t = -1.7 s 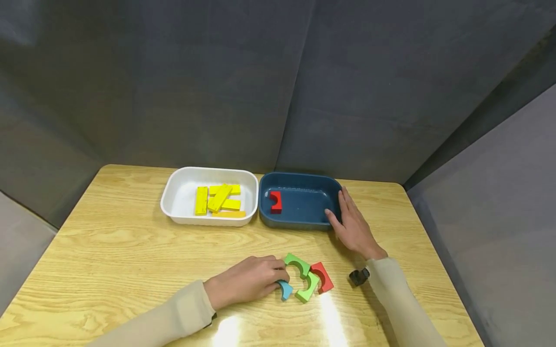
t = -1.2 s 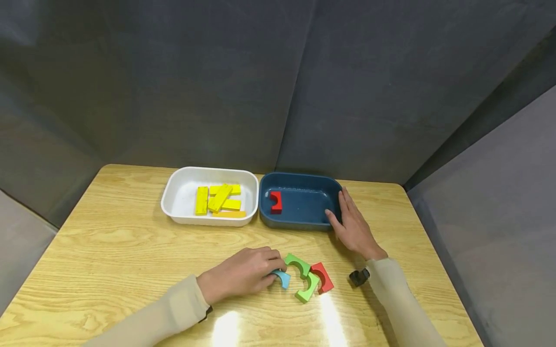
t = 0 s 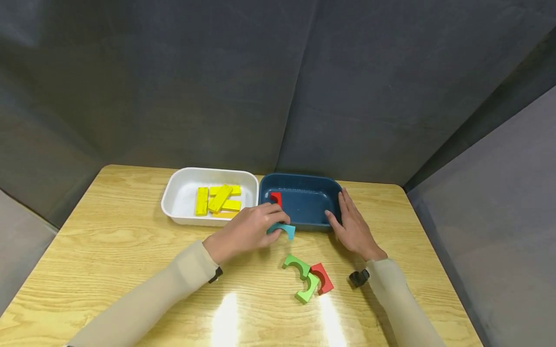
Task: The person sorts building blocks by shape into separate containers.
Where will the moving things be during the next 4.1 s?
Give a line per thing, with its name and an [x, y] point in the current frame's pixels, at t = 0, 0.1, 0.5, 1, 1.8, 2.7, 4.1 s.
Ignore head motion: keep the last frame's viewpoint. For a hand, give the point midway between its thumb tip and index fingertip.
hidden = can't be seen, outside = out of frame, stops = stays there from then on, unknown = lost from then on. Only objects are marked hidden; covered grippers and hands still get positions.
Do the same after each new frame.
light blue arch block: [284, 229] [285, 225] [293, 212] [299, 203] [300, 200] [301, 199] [293, 201]
left hand: [293, 226] [294, 223] [302, 210] [307, 201] [308, 197] [308, 196] [304, 216]

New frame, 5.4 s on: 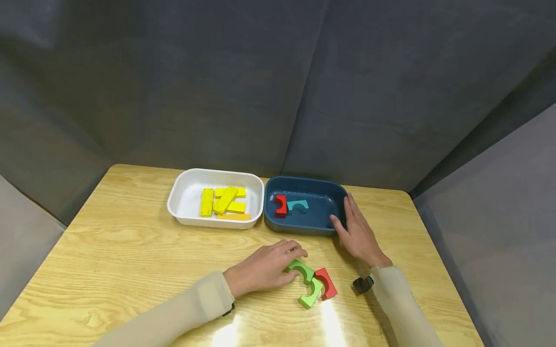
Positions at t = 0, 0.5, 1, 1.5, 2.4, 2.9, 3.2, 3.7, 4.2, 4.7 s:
green arch block: [302, 268] [302, 268] [304, 270] [305, 271] [304, 270] [303, 268] [300, 266] [297, 252] [302, 228] [305, 217]
left hand: [309, 261] [311, 264] [310, 265] [309, 264] [309, 263] [308, 262] [306, 261] [306, 248] [309, 225] [312, 214]

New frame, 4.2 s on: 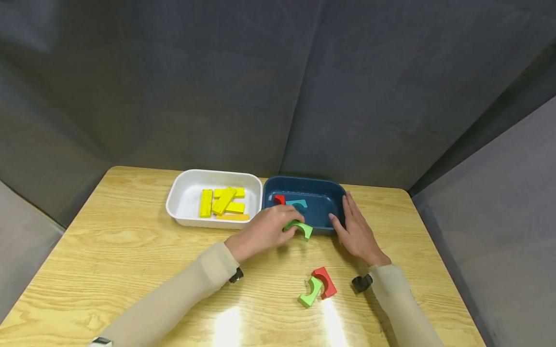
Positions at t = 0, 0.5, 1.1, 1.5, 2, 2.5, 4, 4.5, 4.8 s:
green arch block: [301, 227] [304, 216] [307, 210] [306, 209] [305, 209] [297, 214] stops
left hand: [308, 224] [311, 213] [313, 208] [312, 206] [311, 206] [310, 206] [311, 228] [317, 254] [320, 273]

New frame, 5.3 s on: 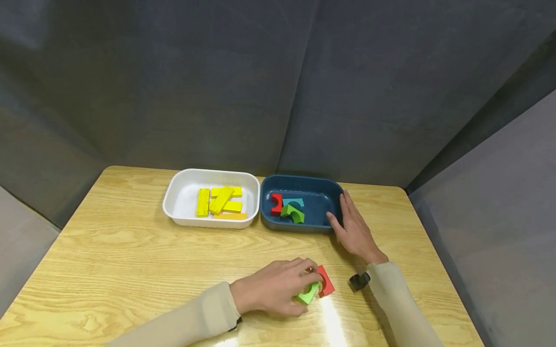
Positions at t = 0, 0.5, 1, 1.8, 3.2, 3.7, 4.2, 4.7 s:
green arch block: [310, 292] [310, 293] [310, 293] [305, 295] [287, 278] [286, 266] [288, 249] [297, 227]
left hand: [322, 291] [321, 290] [319, 288] [312, 290] [296, 274] [295, 262] [298, 249] [306, 227]

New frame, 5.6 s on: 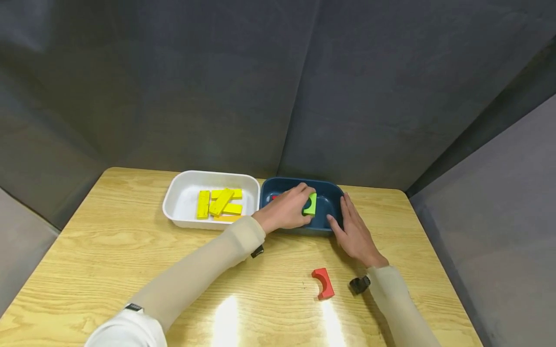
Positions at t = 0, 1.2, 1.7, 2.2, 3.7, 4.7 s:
left hand: [321, 204] [326, 203] [324, 202] [319, 202] [329, 249] [337, 278]

